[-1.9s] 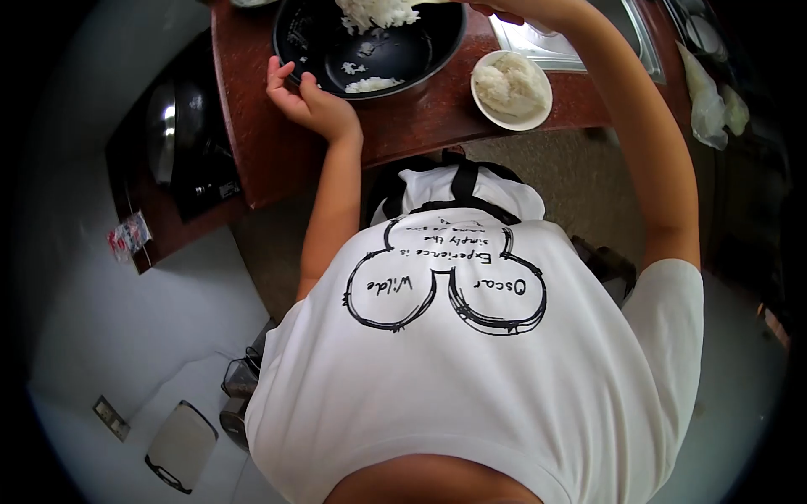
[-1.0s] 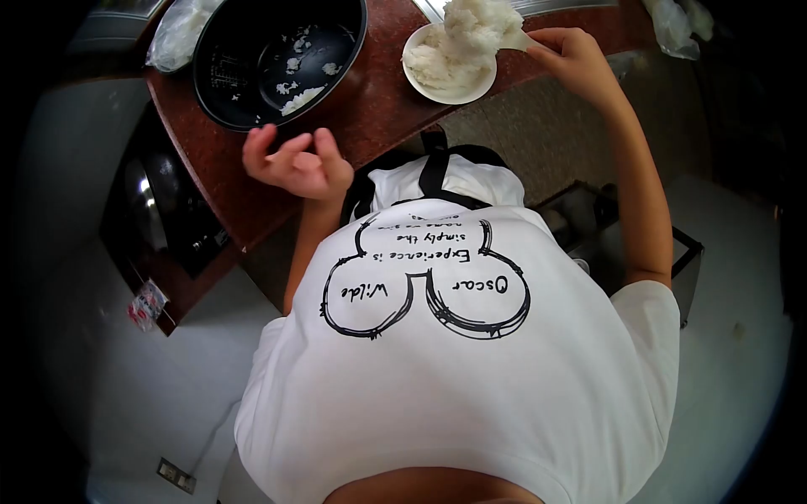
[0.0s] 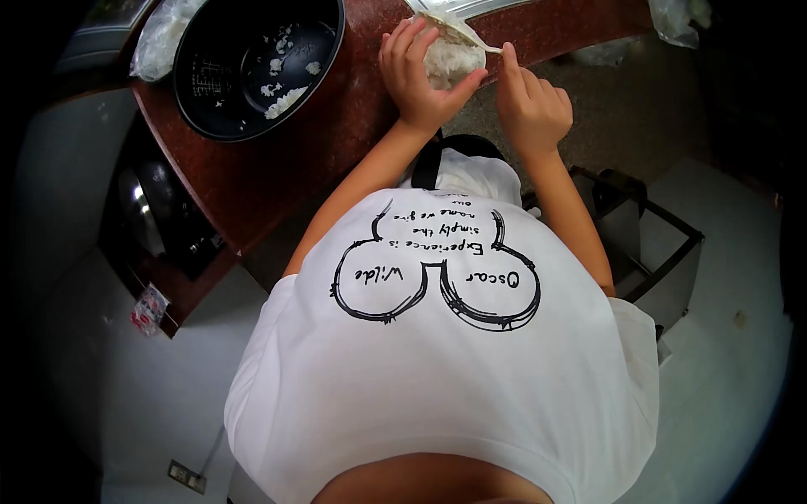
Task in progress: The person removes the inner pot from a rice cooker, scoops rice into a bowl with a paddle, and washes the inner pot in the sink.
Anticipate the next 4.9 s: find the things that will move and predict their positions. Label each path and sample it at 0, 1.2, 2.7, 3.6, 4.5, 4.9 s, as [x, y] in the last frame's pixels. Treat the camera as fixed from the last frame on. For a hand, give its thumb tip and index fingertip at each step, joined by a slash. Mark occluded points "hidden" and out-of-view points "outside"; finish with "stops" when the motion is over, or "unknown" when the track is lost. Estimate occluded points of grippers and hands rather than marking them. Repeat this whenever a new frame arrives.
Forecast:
white bowl of rice: [449, 55] [432, 58] [435, 57] [428, 49] stops
white rice paddle: [459, 31] [451, 58] [477, 45] [455, 52] [467, 74] [468, 73]
left hand: [482, 73]/[433, 31] [457, 87]/[371, 46] [392, 74]/[423, 60] [384, 56]/[426, 39] [397, 58]/[424, 47] [388, 57]/[422, 44]
right hand: [511, 77]/[507, 47] [492, 90]/[495, 86] [479, 111]/[481, 96] [476, 94]/[482, 85] [490, 114]/[496, 110] [494, 114]/[499, 109]

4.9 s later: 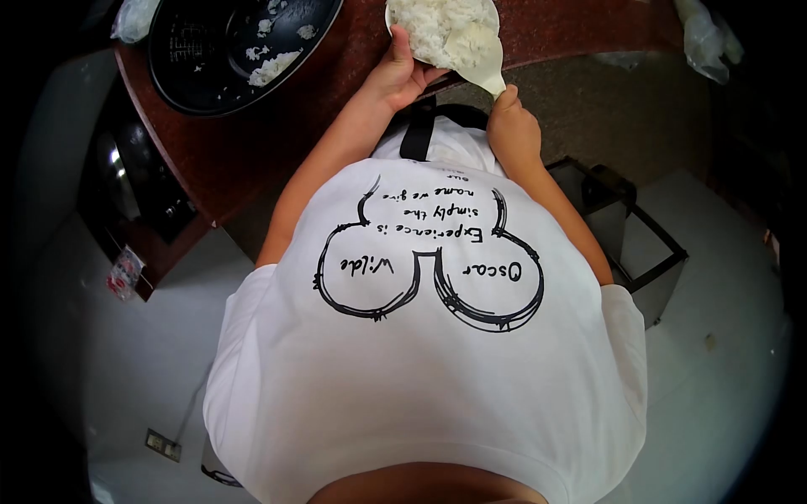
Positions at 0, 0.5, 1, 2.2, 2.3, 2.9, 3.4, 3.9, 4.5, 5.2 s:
black rice cooker inner pot: [245, 40] [245, 40] [245, 40] [245, 40] [245, 40] [245, 40] [234, 38] [225, 59] [240, 50] [260, 38]
white bowl of rice: [441, 25] [441, 26] [443, 29] [422, 26] stops
white rice paddle: [479, 55] [479, 63] [482, 72] [524, 42] [530, 40] outside [362, 20] [259, 76] [271, 61] [242, 22]
left hand: [393, 30]/[434, 17] [380, 25]/[424, 19] [385, 33]/[425, 22] [425, 78]/[386, 41] [421, 83]/[383, 59] [247, 111]/[202, 122] [219, 78]/[228, 63] [240, 108]/[202, 94] [256, 107]/[217, 93] [267, 104]/[225, 92]
right hand: [500, 103]/[507, 99] [503, 110]/[509, 106] [512, 116]/[517, 111] [504, 122]/[507, 101] [505, 120]/[509, 99] [507, 65]/[516, 63] outside [284, 38]/[287, 38] [325, 42]/[316, 35] [301, 8]/[302, 5]

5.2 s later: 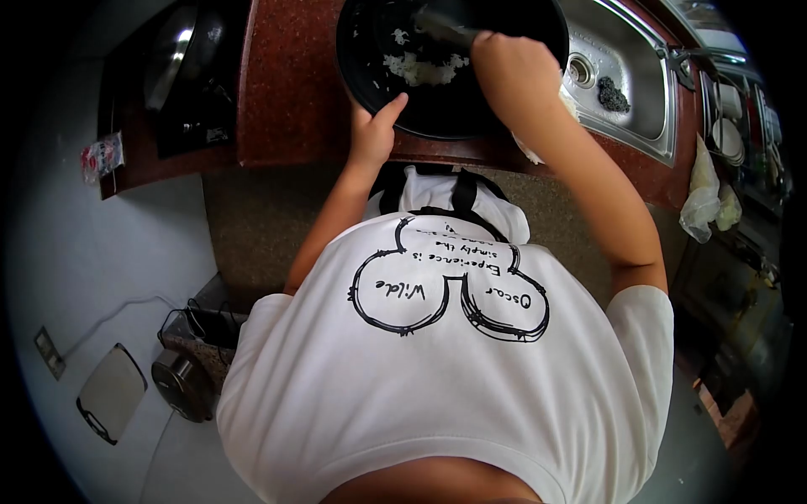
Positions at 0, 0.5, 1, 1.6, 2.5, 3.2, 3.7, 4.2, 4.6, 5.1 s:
black rice cooker inner pot: [450, 50] [466, 65] [446, 58] [456, 63] [458, 66] [462, 74] [462, 77] [451, 65] [445, 55] [442, 54]
white rice paddle: [448, 28] [440, 46] [424, 70] [436, 48] [444, 79] [430, 42] [430, 36] [429, 44] [430, 43] [431, 63]
left hand: [402, 96]/[373, 59] [408, 105]/[376, 63] [396, 101]/[367, 61] [400, 107]/[375, 63] [400, 112]/[380, 69] [399, 120]/[343, 63] [396, 119]/[340, 60] [386, 115]/[336, 62] [384, 111]/[328, 60] unknown
right hand: [493, 57]/[493, 56] [484, 74]/[487, 68] [461, 82]/[460, 63] [469, 65]/[473, 58] [472, 79]/[477, 72] [478, 60]/[471, 30] [482, 58]/[478, 30] [477, 65]/[464, 30] [474, 61]/[469, 30] [480, 74]/[477, 51]

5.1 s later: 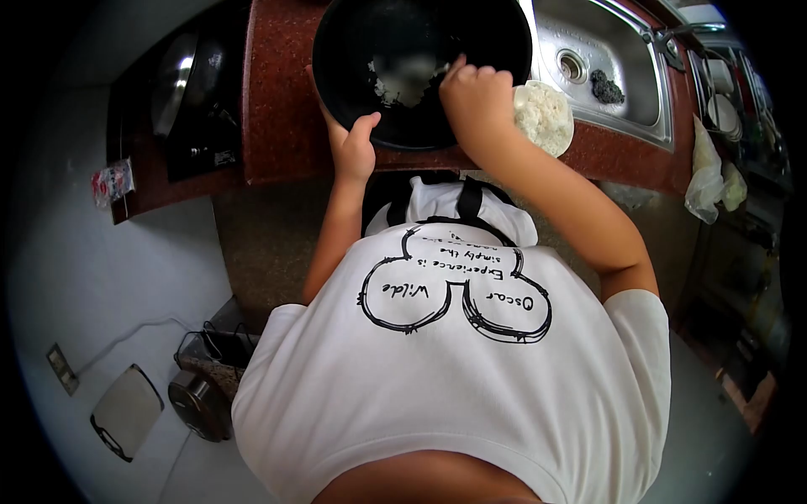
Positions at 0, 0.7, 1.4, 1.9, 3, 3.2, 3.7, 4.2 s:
white rice paddle: [419, 71] [452, 9] [452, 9] [466, 12] [441, 34] [406, 60] [399, 85] [414, 79]
right hand: [466, 76]/[461, 55] [477, 37]/[481, 18] [474, 36]/[482, 20] [474, 40]/[489, 21] [469, 71]/[477, 46] [452, 85]/[444, 54] [442, 85]/[414, 59] [466, 77]/[448, 55]

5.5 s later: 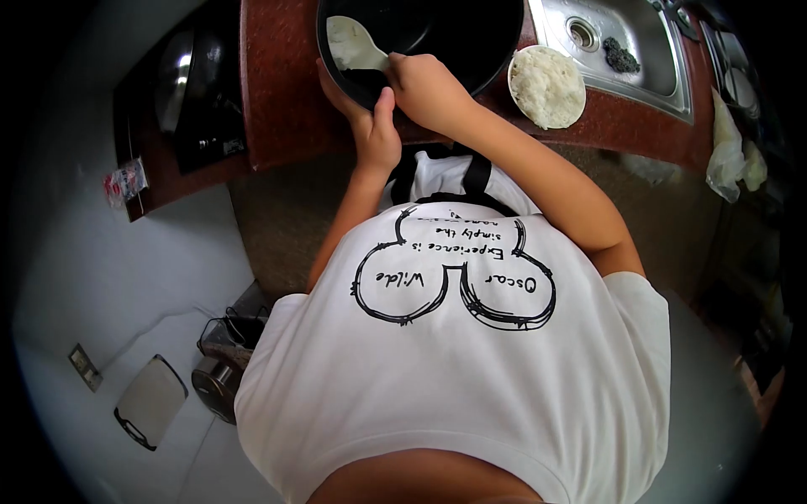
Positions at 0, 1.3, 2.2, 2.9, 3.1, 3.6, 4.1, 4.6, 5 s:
black rice cooker inner pot: [420, 38] [380, 18] [374, 14] [381, 0] [371, 3] [346, 16] [314, 36] [280, 49] [287, 38]
white bowl of rice: [546, 87] [546, 87] [546, 87] [546, 87] [551, 85] [550, 88] [519, 54] outside outside
white rice paddle: [358, 47] [588, 62] [562, 79] [567, 84] [570, 82] [568, 81] [536, 52] outside outside
left hand: [389, 93]/[327, 63] [350, 82]/[305, 56] [347, 72]/[297, 48] [346, 67]/[302, 39] [340, 70]/[301, 44] [321, 87]/[284, 64] [296, 113]/[260, 93] [279, 120]/[244, 107] [281, 109]/[241, 101]
right hand: [387, 81]/[396, 78] [612, 106]/[602, 92] [569, 135]/[581, 102] [602, 111]/[612, 97] [588, 94]/[577, 90] [565, 84]/[560, 89] [524, 46]/[533, 53] outside outside

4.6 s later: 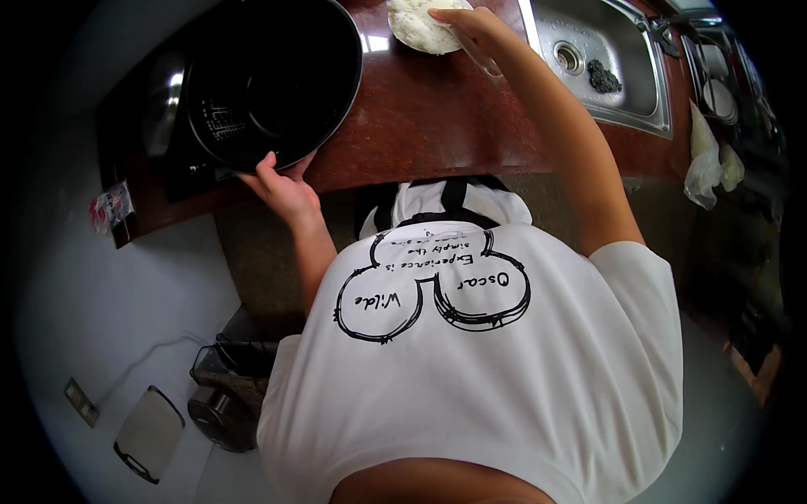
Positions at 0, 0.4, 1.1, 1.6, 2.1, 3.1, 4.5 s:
black rice cooker inner pot: [272, 83] [279, 72] [316, 122] [481, 160] [655, 124] [655, 66] [641, 61]
white bowl of rice: [429, 20] outside outside stops
white rice paddle: [448, 21] outside stops
steel wool scourer: [603, 78] [603, 78] [603, 78] [603, 78] [603, 78] hidden [660, 52]
left hand: [273, 155]/[237, 141] [274, 145]/[234, 134] [292, 204]/[256, 169] [436, 262]/[375, 216] [634, 188]/[635, 135] [655, 109]/[649, 98] [645, 101]/[636, 91]
right hand: [442, 11]/[443, 17] outside [494, 95]/[499, 89] [547, 174]/[551, 146] [665, 150]/[671, 154] [667, 48]/[663, 40] [663, 55]/[653, 41]

